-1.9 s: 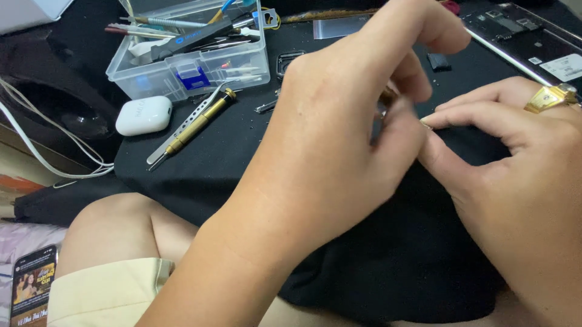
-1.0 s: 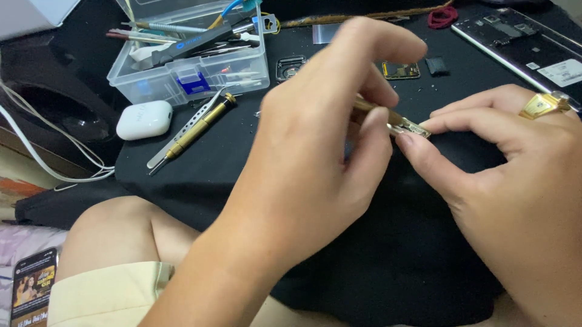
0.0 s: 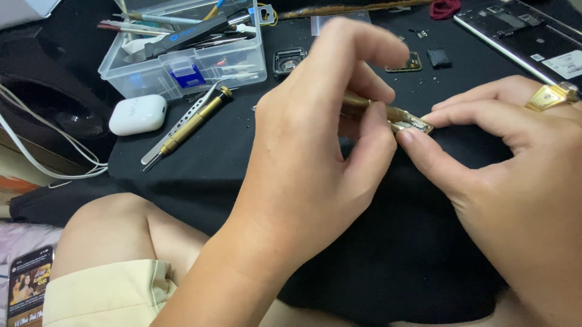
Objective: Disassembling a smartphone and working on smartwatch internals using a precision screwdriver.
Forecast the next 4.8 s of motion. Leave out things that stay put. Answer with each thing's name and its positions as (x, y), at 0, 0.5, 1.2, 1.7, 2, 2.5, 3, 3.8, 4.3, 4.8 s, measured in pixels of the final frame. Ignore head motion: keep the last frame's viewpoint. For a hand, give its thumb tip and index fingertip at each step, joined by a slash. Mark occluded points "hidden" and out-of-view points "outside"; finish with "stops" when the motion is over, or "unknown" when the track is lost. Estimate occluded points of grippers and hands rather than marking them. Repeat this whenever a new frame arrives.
gold precision screwdriver with purple band: (360, 104) (367, 106) (363, 108) (363, 112) (362, 111) (366, 115) (366, 116) (337, 99) (324, 92) (323, 94)
left hand: (375, 117)/(397, 54) (391, 111)/(397, 82) (398, 113)/(400, 61) (401, 111)/(399, 64) (398, 122)/(401, 60) (394, 138)/(404, 57) (388, 140)/(407, 59) (349, 102)/(331, 40) (333, 91)/(312, 39) (332, 92)/(314, 43)
right hand: (413, 139)/(435, 124) (414, 140)/(436, 125) (413, 138)/(434, 124) (411, 137)/(434, 126) (414, 142)/(436, 127) (413, 142)/(434, 130) (413, 145)/(437, 131) (423, 124)/(426, 115) (417, 117)/(410, 85) (420, 98)/(420, 89)

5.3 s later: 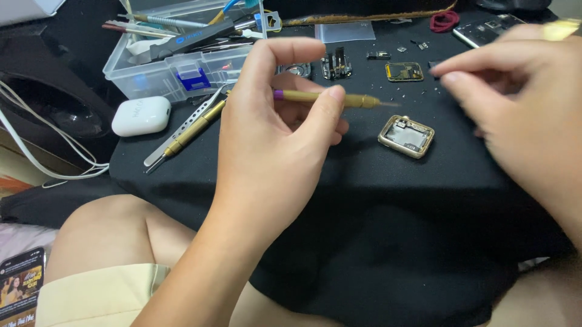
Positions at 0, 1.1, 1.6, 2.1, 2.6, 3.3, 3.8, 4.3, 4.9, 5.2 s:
gold precision screwdriver with purple band: (329, 98) (392, 64) (397, 66) (386, 73) (383, 73) (383, 76) (380, 75) (381, 74) (381, 74) (356, 76)
left hand: (337, 96)/(320, 49) (405, 60)/(402, 15) (406, 65)/(396, 15) (392, 73)/(376, 18) (395, 74)/(378, 17) (391, 77)/(376, 17) (388, 75)/(369, 17) (388, 74)/(369, 18) (385, 74)/(366, 15) (346, 78)/(328, 21)
right hand: (453, 75)/(443, 71) (502, 76)/(501, 58) (468, 97)/(475, 68) (455, 99)/(473, 78) (457, 95)/(470, 88) (456, 97)/(465, 89) (453, 98)/(462, 88) (453, 100)/(462, 91) (454, 109)/(463, 84) (426, 142)/(443, 109)

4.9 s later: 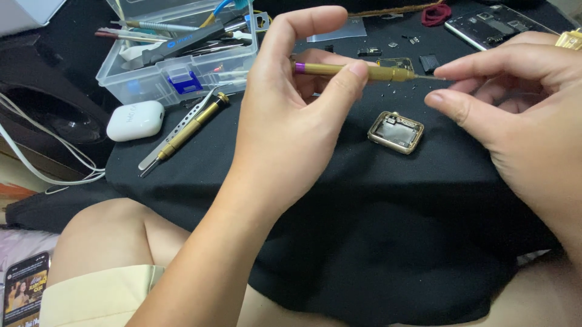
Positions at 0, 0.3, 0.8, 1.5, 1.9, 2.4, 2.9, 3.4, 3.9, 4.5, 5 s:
gold precision screwdriver with purple band: (358, 72) (333, 74) (325, 119) (338, 114) (341, 111) (354, 109) (364, 104) (361, 99) (353, 105) stops
gold smartwatch case: (396, 133) (396, 133) (394, 127) (397, 126) (399, 126) (401, 127) (408, 127) (405, 124) stops
left hand: (362, 71)/(340, 13) (320, 76)/(304, 21) (339, 126)/(318, 75) (356, 124)/(355, 64) (358, 122)/(362, 57) (363, 131)/(379, 55) (374, 110)/(372, 65) (371, 97)/(363, 53) (379, 103)/(372, 65) (383, 98)/(372, 69) (376, 97)/(363, 71)
right hand: (438, 103)/(446, 78) (412, 137)/(428, 104) (393, 140)/(411, 127) (392, 140)/(412, 128) (393, 140)/(412, 129) (395, 143)/(414, 130) (399, 141)/(417, 125) (394, 142)/(417, 128) stops

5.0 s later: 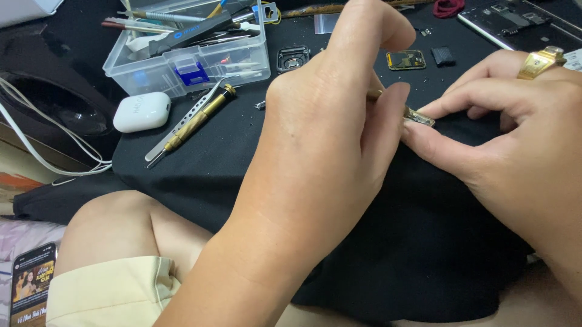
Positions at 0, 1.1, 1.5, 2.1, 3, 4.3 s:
gold precision screwdriver with purple band: (374, 94) (390, 103) (379, 96) (378, 98) (376, 100) (319, 79)
left hand: (399, 87)/(389, 57) (393, 98)/(392, 66) (390, 102)/(396, 63) (401, 112)/(414, 67) (403, 102)/(395, 71) (325, 69)/(318, 42)
right hand: (410, 133)/(432, 122) (416, 135)/(433, 121) (409, 131)/(431, 123) (410, 133)/(430, 123) (403, 126)/(425, 122) (421, 122)/(438, 124)

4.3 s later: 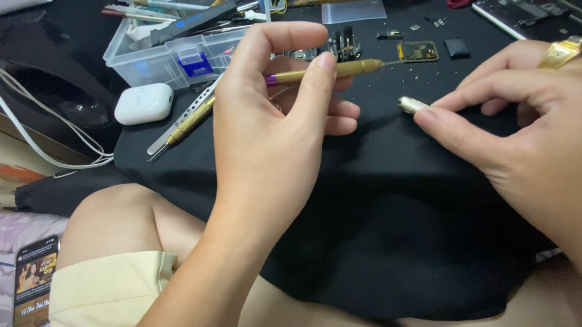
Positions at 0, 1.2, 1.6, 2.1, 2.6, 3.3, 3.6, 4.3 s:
gold smartwatch case: (416, 107) (416, 124) (416, 125) (417, 125) (417, 127) (428, 126) (433, 126) (429, 119)
right hand: (428, 117)/(445, 119) (417, 145)/(436, 119) (419, 147)/(438, 121) (429, 151)/(429, 118) (437, 145)/(423, 112) (425, 152)/(436, 115) (436, 150)/(438, 119) (435, 136)/(437, 118)

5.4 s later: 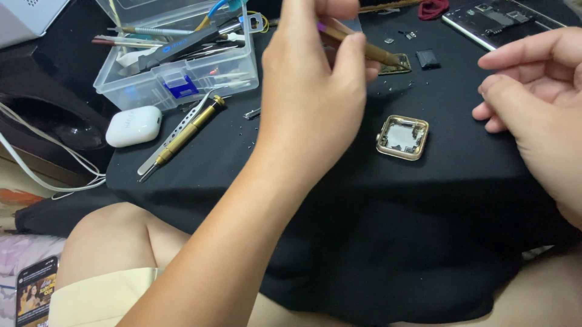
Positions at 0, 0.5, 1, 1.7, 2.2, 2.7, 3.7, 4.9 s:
gold precision screwdriver with purple band: (359, 45) (310, 67) (308, 65) (279, 80) (312, 75) (339, 83) (321, 63) (344, 66)
left hand: (356, 35)/(351, 8) (308, 58)/(296, 35) (306, 54)/(295, 30) (274, 65)/(259, 40) (296, 66)/(283, 36) (324, 71)/(318, 45) (311, 53)/(303, 29) (326, 54)/(316, 22)
right hand: (497, 84)/(498, 56) (466, 93)/(467, 75) (460, 102)/(450, 90) (458, 101)/(449, 91) (441, 105)/(432, 87) (421, 116)/(426, 99) (476, 62)/(477, 41) (422, 92)/(432, 76)

